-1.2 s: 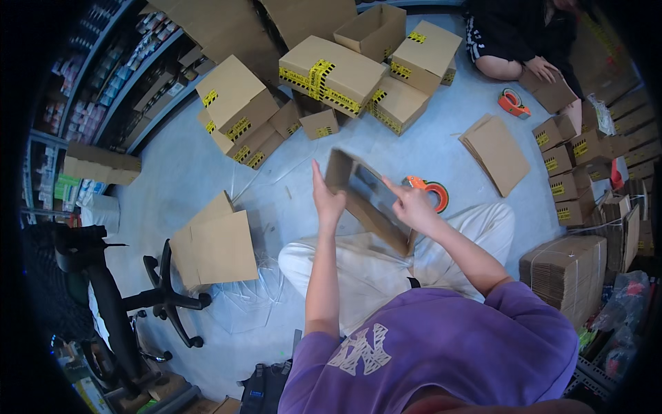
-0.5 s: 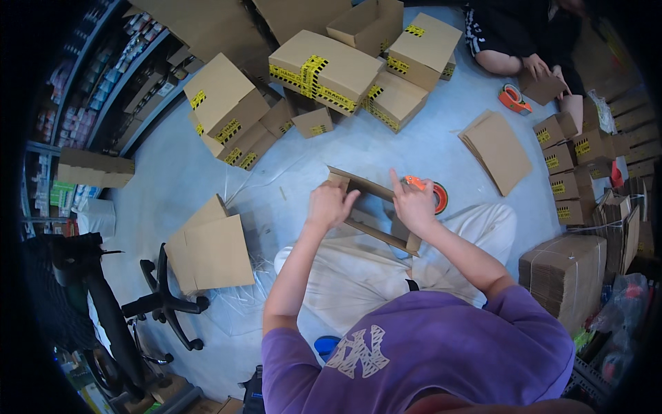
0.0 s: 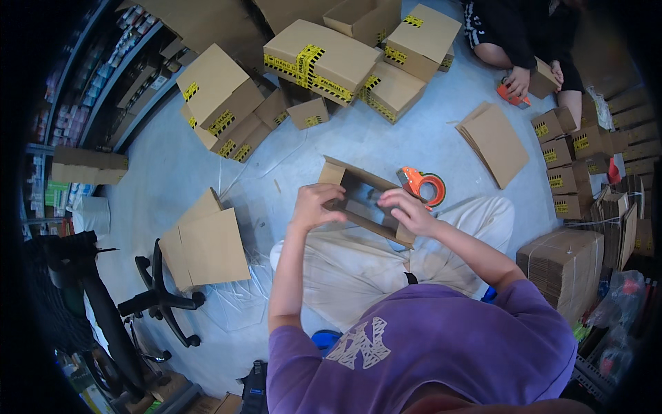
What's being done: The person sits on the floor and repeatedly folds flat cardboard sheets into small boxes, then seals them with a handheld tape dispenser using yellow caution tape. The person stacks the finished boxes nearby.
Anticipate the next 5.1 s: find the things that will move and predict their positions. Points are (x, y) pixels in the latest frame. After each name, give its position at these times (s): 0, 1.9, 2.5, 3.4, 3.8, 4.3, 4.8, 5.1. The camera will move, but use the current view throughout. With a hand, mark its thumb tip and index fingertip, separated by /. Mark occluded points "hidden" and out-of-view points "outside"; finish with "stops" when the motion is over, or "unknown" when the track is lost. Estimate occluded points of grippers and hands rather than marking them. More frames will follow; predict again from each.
orange tape dispenser: (422, 186) (392, 198) (385, 212) (347, 196) (349, 195) (350, 196) (353, 198) (406, 224)
small cardboard box: (367, 203) (369, 210) (353, 204) (382, 208) stops
left hand: (348, 204)/(338, 198) (332, 184)/(326, 177) (338, 192)/(348, 189) (332, 174)/(329, 172) (341, 171)/(331, 176) (341, 175)/(326, 177) (350, 168)/(357, 157) (361, 175)/(357, 152)
right hand: (391, 212)/(385, 205) (412, 218)/(404, 189) (401, 232)/(389, 218) (365, 211)/(351, 190) (365, 210)/(350, 190) (365, 209)/(353, 189) (368, 215)/(356, 196) (415, 242)/(405, 224)

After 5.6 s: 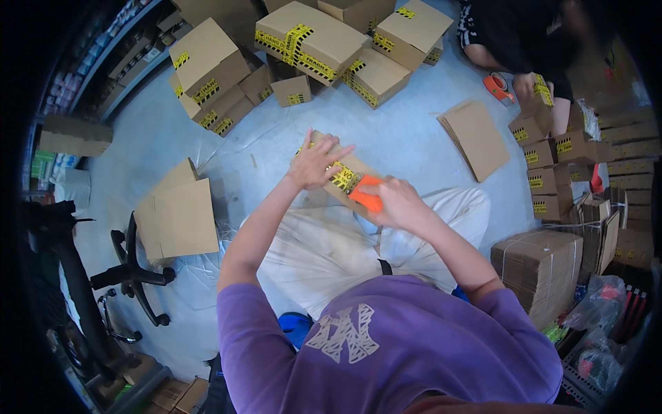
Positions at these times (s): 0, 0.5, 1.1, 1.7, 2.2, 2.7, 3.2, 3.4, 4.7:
orange tape dispenser: (366, 194) (399, 219) (391, 212) (409, 168) (396, 173) (374, 189) (372, 195) (373, 197) hidden
small cardboard box: (343, 181) (342, 175) (334, 163) (325, 145) (333, 156) (328, 158) (336, 162) (331, 157) (391, 122)
left hand: (343, 167)/(352, 146) (341, 143)/(341, 120) (382, 194)/(383, 163) (320, 195)/(329, 187) (338, 184)/(330, 150) (342, 152)/(343, 157) (319, 146)/(311, 135) (351, 161)/(342, 126) (370, 195)/(371, 164)
right hand: (370, 213)/(363, 196) (408, 241)/(396, 217) (398, 228)/(391, 209) (417, 173)/(406, 155) (410, 200)/(400, 177) (385, 215)/(376, 194) (378, 217)/(370, 192) (381, 220)/(373, 196) (397, 176)/(402, 161)

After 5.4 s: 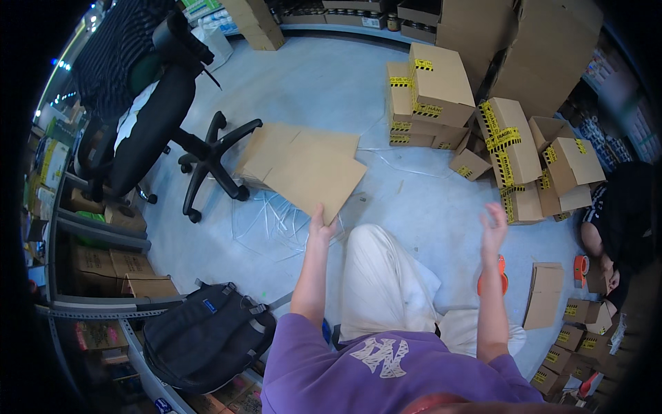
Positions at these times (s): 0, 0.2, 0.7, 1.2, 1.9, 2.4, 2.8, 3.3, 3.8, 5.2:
orange tape dispenser: (494, 277) (494, 277) (494, 277) (494, 277) (494, 277) (494, 277) (492, 278) (510, 261) (478, 263) (480, 277)
small cardboard box: (307, 171) (335, 160) (454, 240) (455, 240) (461, 254) (459, 253) (459, 257) (461, 259) (460, 249) (455, 267)
left hand: (317, 201)/(321, 203) (346, 207)/(337, 198) (468, 226)/(439, 187) (444, 213)/(439, 185) (458, 216)/(451, 218) (455, 219)/(453, 207) (455, 217)/(454, 205) (456, 218)/(453, 209) (466, 222)/(462, 228) (470, 224)/(468, 203)
right hand: (482, 214)/(487, 205) (451, 214)/(451, 202) (457, 253)/(463, 239) (470, 252)/(476, 243) (475, 267)/(481, 246) (453, 270)/(467, 252) (473, 284)/(482, 280) (498, 285)/(516, 267) (466, 287)/(476, 269) (475, 295)/(476, 277)

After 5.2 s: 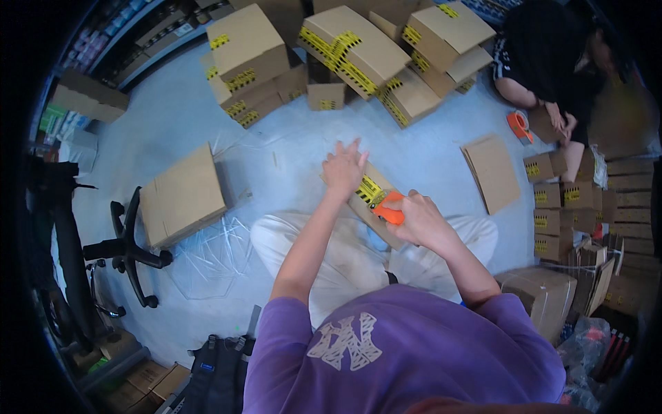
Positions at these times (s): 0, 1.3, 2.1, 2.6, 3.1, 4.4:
orange tape dispenser: (389, 207) (443, 210) (422, 190) (401, 197) (383, 205) (411, 186)
small cardboard box: (370, 203) (361, 166) (350, 167) (348, 173) (348, 173) (343, 171)
left hand: (358, 154)/(344, 134) (365, 209)/(385, 204) (347, 203)/(352, 163) (358, 162)/(366, 169) (336, 149)/(336, 151) (359, 186)/(363, 146)
right hand: (397, 227)/(387, 208) (449, 216)/(441, 193) (425, 219)/(422, 194) (406, 225)/(402, 207) (389, 232)/(383, 207) (404, 205)/(408, 181)

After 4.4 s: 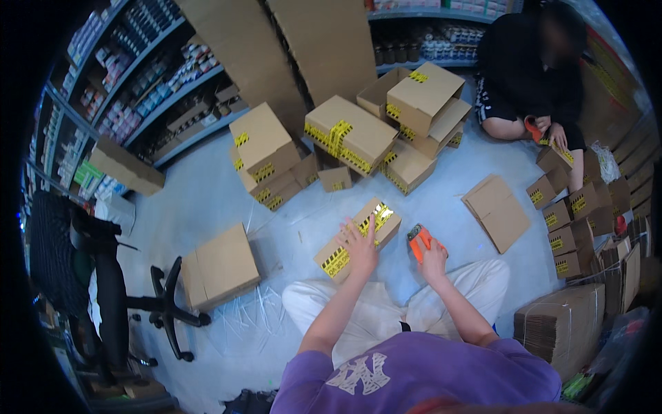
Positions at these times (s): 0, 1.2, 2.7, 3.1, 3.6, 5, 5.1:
orange tape dispenser: (420, 244) (431, 241) stops
small cardboard box: (358, 240) (380, 80) stops
small cardboard box: (219, 266) (223, 266) (349, 251) (351, 255) (368, 259) (380, 266) (383, 265)
left hand: (375, 251)/(372, 216) (259, 265)/(263, 264) (356, 237)/(321, 230) (324, 240)/(310, 223) (322, 240)/(325, 225) (350, 234)/(344, 229) (350, 235)/(343, 230)
right hand: (418, 262)/(419, 240) (392, 163)/(395, 149) (387, 278)/(395, 270) (403, 255)/(397, 241) (401, 287)/(405, 285) (418, 261)/(422, 255) (425, 257)/(427, 252)

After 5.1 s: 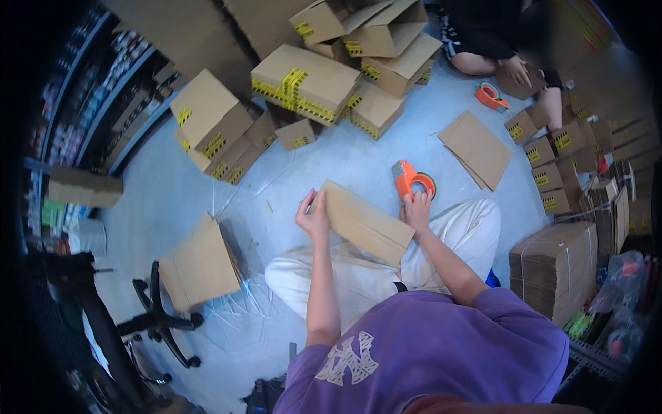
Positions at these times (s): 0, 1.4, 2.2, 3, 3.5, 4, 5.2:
orange tape dispenser: (413, 182) (344, 214) (411, 246) (428, 261) (420, 244) (412, 221) (381, 208)
small cardboard box: (366, 221) (353, 227) (378, 225) (348, 207) (346, 205) (336, 192) (340, 196)
left hand: (323, 194)/(314, 191) (318, 189)/(318, 191) (356, 192)/(339, 174) (396, 219)/(379, 187) (392, 231)/(388, 202) (349, 213)/(360, 210) (327, 184)/(308, 166)
right hand: (407, 204)/(409, 198) (367, 234)/(350, 211) (418, 267)/(408, 248) (432, 285)/(423, 262) (427, 251)/(414, 235) (427, 241)/(419, 230) (398, 233)/(383, 212)

